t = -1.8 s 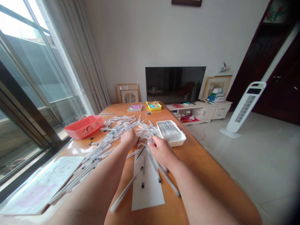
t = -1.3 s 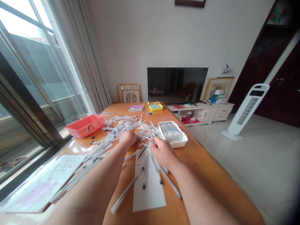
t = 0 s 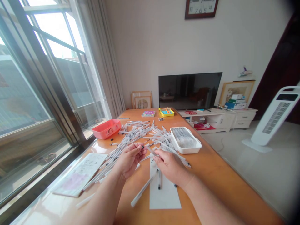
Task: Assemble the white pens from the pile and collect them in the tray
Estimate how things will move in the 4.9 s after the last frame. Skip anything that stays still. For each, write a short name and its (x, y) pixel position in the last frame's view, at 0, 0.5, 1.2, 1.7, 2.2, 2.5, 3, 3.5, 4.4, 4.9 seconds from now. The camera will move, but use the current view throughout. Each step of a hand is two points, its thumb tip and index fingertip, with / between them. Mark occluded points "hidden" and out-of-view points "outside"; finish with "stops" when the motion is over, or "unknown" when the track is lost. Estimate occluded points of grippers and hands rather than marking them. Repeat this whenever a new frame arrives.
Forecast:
left hand: (143, 147)/(143, 145) (142, 148)/(144, 144) (144, 147)/(145, 147) (145, 148)/(145, 147) (146, 148)/(146, 148) (147, 148)/(148, 148) (146, 147)/(146, 150) (145, 147)/(147, 147) (145, 146)/(145, 152) (145, 146)/(145, 151)
right hand: (157, 158)/(156, 161) (156, 158)/(156, 162) (156, 159)/(153, 161) (156, 160)/(154, 163) (156, 160)/(155, 163) (156, 159)/(156, 163) (156, 159)/(154, 158) (155, 157)/(154, 163) (154, 156)/(154, 166) (154, 157)/(153, 166)

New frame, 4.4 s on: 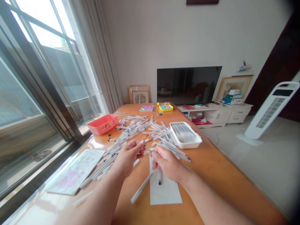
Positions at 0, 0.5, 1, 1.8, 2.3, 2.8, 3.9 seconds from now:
white pen with black end: (150, 151) (149, 151) (149, 150) (156, 155) (151, 167) (149, 169) (124, 174)
left hand: (144, 142)/(144, 148) (145, 142)/(144, 147) (145, 143)/(146, 146) (147, 144)/(152, 147) (154, 153)/(159, 156) (158, 156)/(159, 160) (160, 155)/(158, 159)
right hand: (154, 152)/(154, 162) (154, 153)/(153, 162) (154, 153)/(153, 162) (155, 149)/(152, 157) (164, 142)/(158, 144) (161, 147)/(162, 152) (159, 145)/(162, 153)

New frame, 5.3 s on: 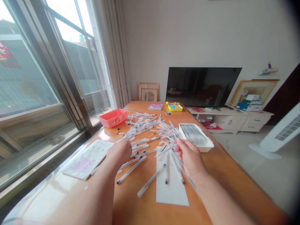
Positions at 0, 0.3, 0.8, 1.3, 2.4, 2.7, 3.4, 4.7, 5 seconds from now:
thin pen refill: (166, 151) (166, 151) (166, 151) (167, 150) (168, 143) hidden hidden hidden hidden
white pen barrel: hidden hidden hidden (139, 146) (158, 144) (157, 146) (159, 147) (165, 140) (172, 140)
left hand: (131, 149)/(130, 152) (131, 153)/(133, 152) (132, 151)/(132, 151) (133, 149)/(134, 149) (152, 141)/(153, 143) (150, 139)/(153, 141) (152, 141)/(154, 145) (156, 144)/(156, 146) (160, 146)/(158, 149)
right hand: (178, 139)/(175, 144) (179, 139)/(176, 143) (179, 138)/(176, 143) (181, 138)/(176, 143) (177, 140)/(176, 144) (166, 149)/(165, 151) (167, 149)/(164, 151) (174, 143)/(172, 141) (164, 148)/(162, 150)

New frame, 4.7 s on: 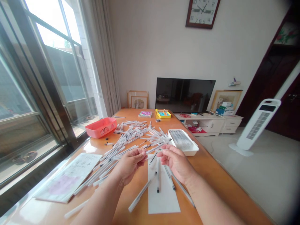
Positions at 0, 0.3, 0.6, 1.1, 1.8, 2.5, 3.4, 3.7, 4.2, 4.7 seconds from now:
white pen barrel: (156, 148) (162, 147) (161, 141) (177, 128) hidden hidden hidden hidden hidden hidden
left hand: (146, 153)/(147, 154) (150, 155)/(149, 158) (152, 155)/(152, 160) (142, 147)/(141, 152) (139, 146)/(138, 150) (128, 141)/(127, 145) (128, 160)/(131, 158) (136, 163)/(139, 163) (133, 161)/(137, 160) (134, 159)/(138, 158)
right hand: (163, 150)/(162, 148) (155, 156)/(152, 159) (157, 152)/(157, 155) (180, 135)/(179, 138) (174, 139)/(174, 141) (175, 138)/(173, 138) (165, 150)/(163, 150) (163, 150)/(162, 153) (162, 150)/(162, 154) (168, 154)/(168, 154)

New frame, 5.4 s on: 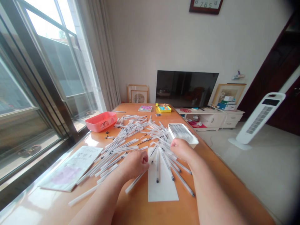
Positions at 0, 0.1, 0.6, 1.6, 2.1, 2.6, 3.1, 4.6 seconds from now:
black ink refill: (153, 152) (153, 152) (153, 152) (153, 152) (153, 150) (153, 149) (152, 147) (129, 135)
translucent white pen barrel: hidden hidden hidden (154, 142) (163, 134) (163, 136) (163, 139) (146, 149)
left hand: (144, 164)/(146, 164) (141, 161)/(143, 162) (148, 156)/(147, 157) (147, 144)/(147, 147) (146, 154)/(147, 155) (135, 151)/(137, 151) (149, 156)/(152, 152) (132, 134)/(133, 139)
right hand: (170, 149)/(172, 150) (169, 150)/(170, 151) (164, 145)/(167, 149) (159, 145)/(158, 143) (165, 138)/(164, 138) (165, 138)/(165, 139) (161, 138)/(161, 141) (150, 154)/(152, 161)

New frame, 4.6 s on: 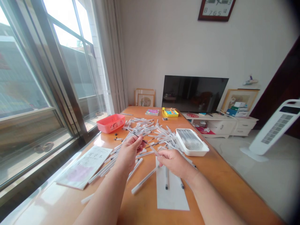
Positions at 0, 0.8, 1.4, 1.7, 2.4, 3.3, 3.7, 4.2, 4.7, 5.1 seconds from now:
black ink refill: (140, 138) (153, 144) (155, 144) (153, 144) (132, 129) hidden hidden hidden hidden hidden
translucent white pen barrel: (156, 153) (158, 152) (172, 142) (173, 142) (174, 141) (175, 142) (179, 139) (182, 138) stops
left hand: (143, 137)/(143, 142) (154, 144)/(155, 140) (153, 150)/(154, 150) (154, 152)/(155, 153) (133, 133)/(130, 131) (151, 143)/(150, 143) (157, 144)/(158, 145) (166, 152)/(166, 153) (176, 154)/(176, 148) (160, 150)/(162, 149)
right hand: (160, 158)/(162, 165) (159, 155)/(158, 160) (172, 142)/(168, 140) (173, 142)/(169, 138) (173, 142)/(171, 142) (174, 140)/(172, 145) (178, 138)/(176, 142) (181, 137)/(179, 139) stops

